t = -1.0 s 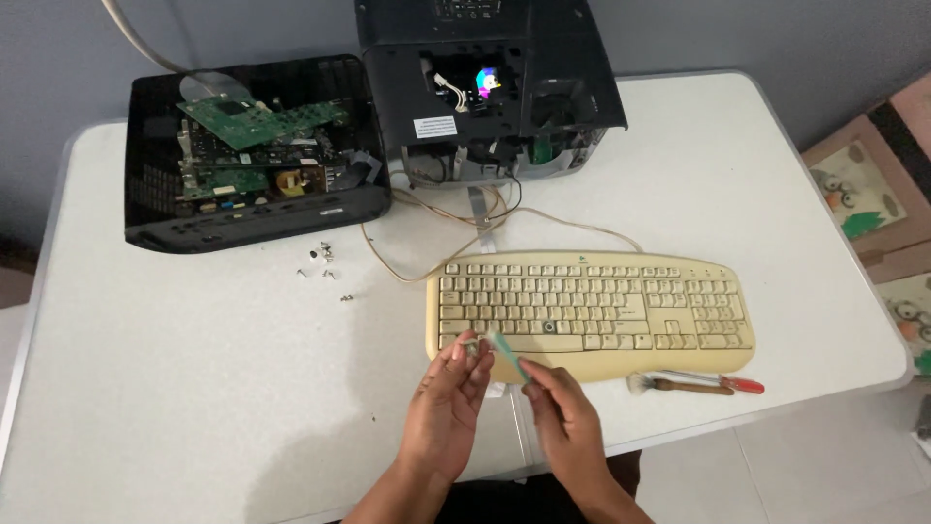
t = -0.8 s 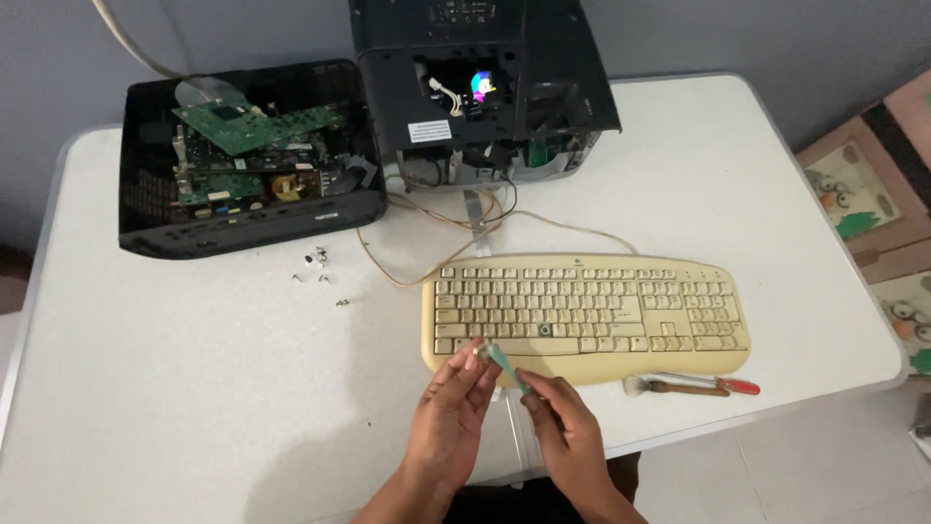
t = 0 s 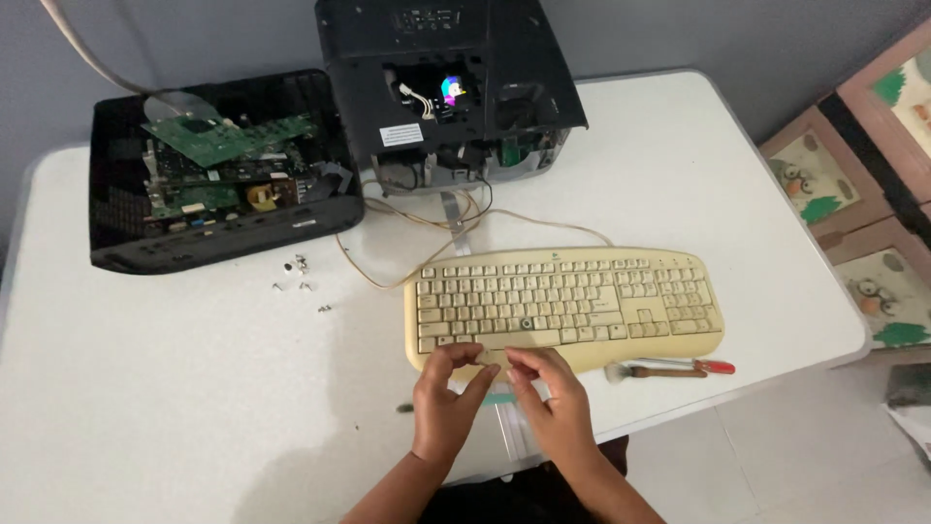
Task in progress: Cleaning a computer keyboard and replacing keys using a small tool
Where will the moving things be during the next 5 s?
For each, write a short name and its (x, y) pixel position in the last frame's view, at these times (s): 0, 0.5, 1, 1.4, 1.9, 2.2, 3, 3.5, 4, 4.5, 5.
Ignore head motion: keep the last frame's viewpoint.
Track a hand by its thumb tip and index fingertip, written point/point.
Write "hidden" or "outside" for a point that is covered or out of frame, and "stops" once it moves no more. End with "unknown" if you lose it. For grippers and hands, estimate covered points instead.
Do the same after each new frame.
cream keycap: (492, 357) (556, 346) (524, 321) stops
left hand: (494, 369)/(478, 350) (530, 411)/(530, 367) stops
right hand: (512, 373)/(506, 350) (557, 358)/(555, 345) (525, 328)/(521, 314) (530, 326)/(521, 317) (533, 319)/(526, 311) (529, 330)/(521, 317) (534, 335)/(520, 318) (533, 331)/(521, 319) (555, 339)/(531, 314) (541, 346)/(526, 325) (545, 344)/(527, 324)

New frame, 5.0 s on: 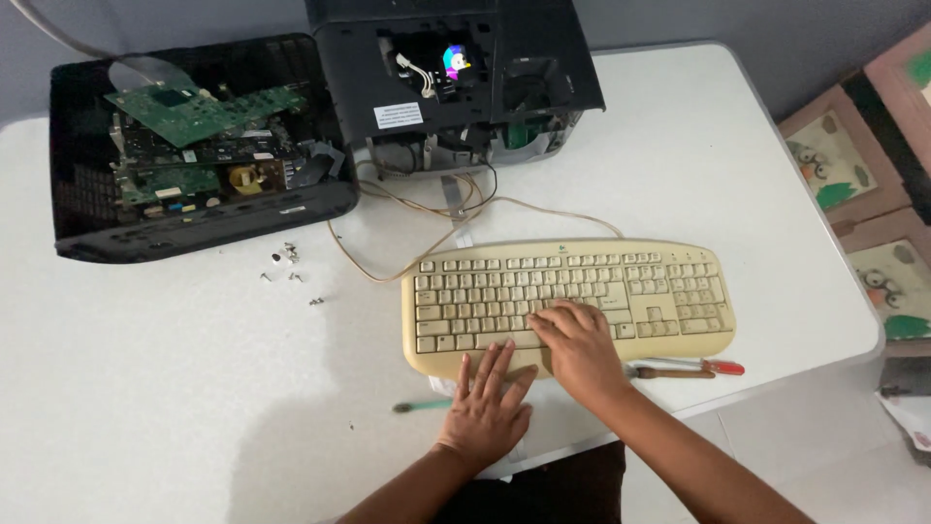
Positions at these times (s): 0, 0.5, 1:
right hand: (550, 340)/(530, 319) (635, 356)/(624, 332) (674, 383)/(681, 360)

